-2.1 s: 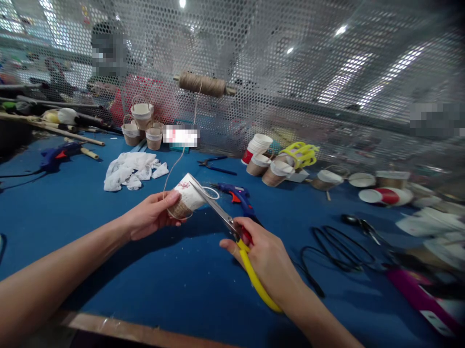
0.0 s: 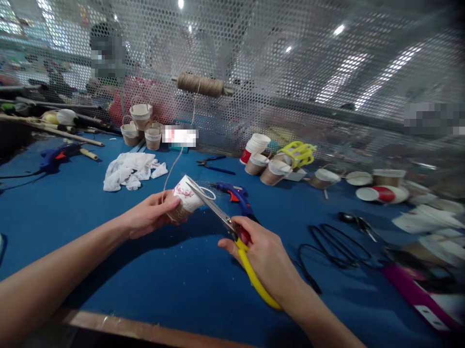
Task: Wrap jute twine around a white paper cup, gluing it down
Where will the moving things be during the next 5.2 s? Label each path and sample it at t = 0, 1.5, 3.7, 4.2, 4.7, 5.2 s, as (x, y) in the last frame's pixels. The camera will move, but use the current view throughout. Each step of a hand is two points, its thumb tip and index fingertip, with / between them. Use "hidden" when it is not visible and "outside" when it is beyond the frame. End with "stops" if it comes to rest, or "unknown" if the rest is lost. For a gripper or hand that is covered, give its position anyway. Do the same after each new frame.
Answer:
white paper cup partly wrapped in twine: (185, 200) (184, 197) (179, 193) (190, 208) (178, 192) (189, 207)
scissors with red and yellow handles: (235, 234) (234, 234) (223, 254) stops
thin white paper cup rim: (207, 193) (185, 224) hidden hidden hidden hidden
left hand: (183, 197)/(186, 201) (180, 199)/(187, 195) (165, 174)/(179, 189) (186, 211)/(186, 200) (165, 172)/(185, 191) (175, 184)/(191, 223)
right hand: (217, 238)/(229, 231) (218, 236)/(226, 231) (257, 253)/(241, 240) (204, 203)/(213, 220) (201, 234)/(204, 234) (207, 214)/(206, 224)

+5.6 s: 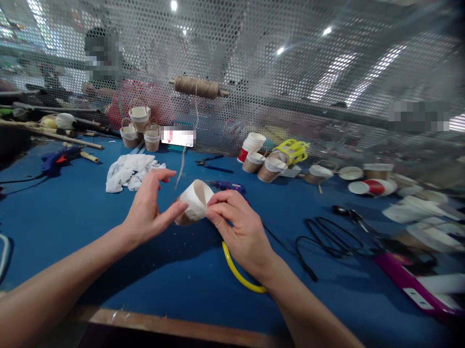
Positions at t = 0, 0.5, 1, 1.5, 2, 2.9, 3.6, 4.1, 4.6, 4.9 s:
white paper cup partly wrapped in twine: (193, 202) (190, 207) (197, 199) (203, 230) (199, 239) (194, 262) (185, 211) (190, 203) stops
jute twine strand: (181, 169) (181, 169) (181, 169) (181, 169) (181, 169) (209, 182) (187, 244) (187, 171) stops
left hand: (183, 199)/(179, 175) (196, 227)/(193, 194) (196, 228)/(194, 188) (188, 209)/(195, 193) (188, 235)/(191, 223) (187, 276)/(194, 275) (177, 222)/(181, 219) (187, 220)/(189, 212) (190, 209)/(189, 204) (191, 214)/(189, 207)
right hand: (208, 208)/(205, 218) (212, 210)/(208, 214) (212, 203)/(213, 207) (206, 208)/(207, 215) (203, 210)/(201, 218) (204, 176)/(198, 177) (192, 261)/(188, 275) (197, 229)/(189, 231) (239, 193)/(236, 197) (234, 193)/(235, 190)

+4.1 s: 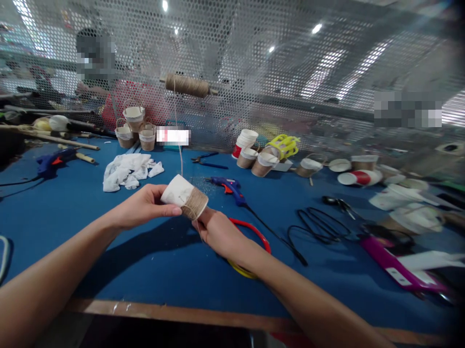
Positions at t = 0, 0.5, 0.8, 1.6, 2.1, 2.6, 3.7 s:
blue hot glue gun: (230, 187) (229, 185) (229, 184) (235, 211) (228, 215) (226, 219) (232, 217)
left hand: (183, 214)/(185, 206) (186, 203)/(185, 199) (187, 208)/(186, 202) (188, 208)/(187, 203) (188, 208)/(186, 203) (187, 211)/(186, 203) (188, 212)/(188, 205)
right hand: (194, 223)/(186, 225) (234, 187)/(231, 192) (229, 188)/(230, 185) (221, 222)/(222, 222) (220, 226)/(225, 230) (222, 229)/(224, 234) (226, 228)/(228, 232)

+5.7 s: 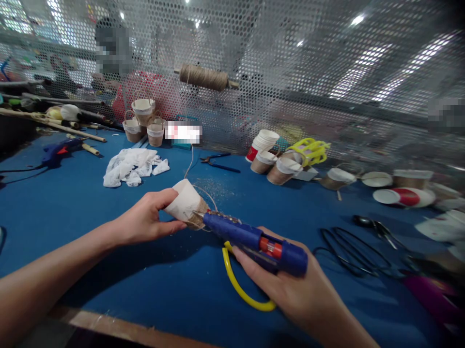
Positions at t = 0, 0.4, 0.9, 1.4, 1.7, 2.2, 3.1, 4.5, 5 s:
blue hot glue gun: hidden (261, 238) (264, 232) (251, 246) (258, 242) (267, 229) (253, 243) (246, 192) (250, 199)
jute twine strand: (189, 169) (189, 169) (189, 169) (189, 169) (189, 169) (189, 169) (189, 169) (189, 169) (212, 188)
left hand: (186, 223)/(188, 211) (184, 224)/(187, 214) (184, 227)/(188, 218) (187, 224)/(188, 214) (186, 225)/(189, 213) (184, 230)/(186, 222) (188, 224)/(188, 215) (181, 221)/(184, 209) (184, 215)/(185, 200)

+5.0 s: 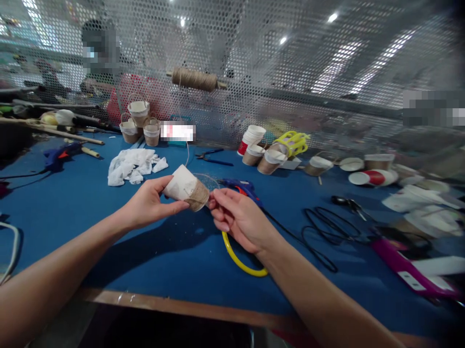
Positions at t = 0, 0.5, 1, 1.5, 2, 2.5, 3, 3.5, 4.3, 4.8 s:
white paper cup partly wrapped in twine: (187, 189) (194, 204) (199, 213) (199, 215) (201, 217) (201, 219) (200, 215) (195, 206) stops
jute twine strand: (211, 180) (220, 174) (218, 180) (217, 178) (218, 178) (213, 181) (208, 180) (189, 173) stops
left hand: (189, 204)/(188, 192) (194, 220)/(194, 213) (197, 230)/(199, 217) (197, 231)/(200, 220) (199, 232)/(202, 221) (196, 236)/(201, 224) (197, 233)/(201, 220) (193, 225)/(197, 210) (197, 213)/(196, 206) (200, 214)/(199, 204)
right hand: (211, 190)/(212, 202) (222, 189)/(225, 198) (219, 192)/(222, 203) (218, 192)/(221, 204) (220, 193)/(223, 204) (214, 198)/(217, 208) (212, 197)/(214, 207) (208, 209)/(203, 199) (200, 222)/(202, 199) (206, 223)/(199, 198)

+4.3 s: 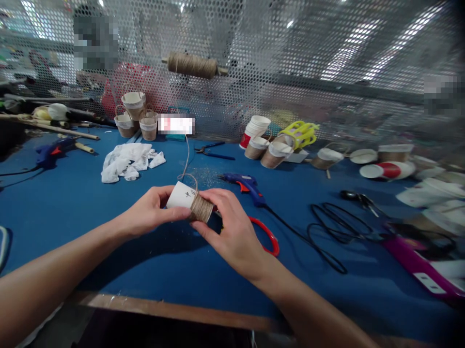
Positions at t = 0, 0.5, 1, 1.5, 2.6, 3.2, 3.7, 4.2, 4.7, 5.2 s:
white paper cup partly wrapped in twine: (190, 203) (190, 202) (186, 207) (187, 212) (186, 211) (187, 204) (188, 201) stops
blue hot glue gun: (245, 185) (245, 185) (245, 185) (245, 185) (245, 185) (242, 181) (251, 190) (237, 217) (239, 218) (242, 219)
left hand: (192, 211)/(193, 203) (195, 212)/(196, 201) (187, 184)/(184, 198) (179, 187)/(186, 195) (188, 190)/(187, 194) (186, 193)/(186, 193) (181, 187)/(186, 187) (180, 185)/(186, 187) (182, 187)/(188, 187) (182, 191)/(188, 188)
right hand: (196, 219)/(198, 196) (203, 220)/(195, 194) (196, 221)/(192, 197) (197, 226)/(197, 203) (190, 226)/(196, 201) (245, 186)/(247, 182) (234, 204)/(230, 210) (224, 226)/(227, 227) (227, 226)/(231, 230) (230, 228)/(233, 231)

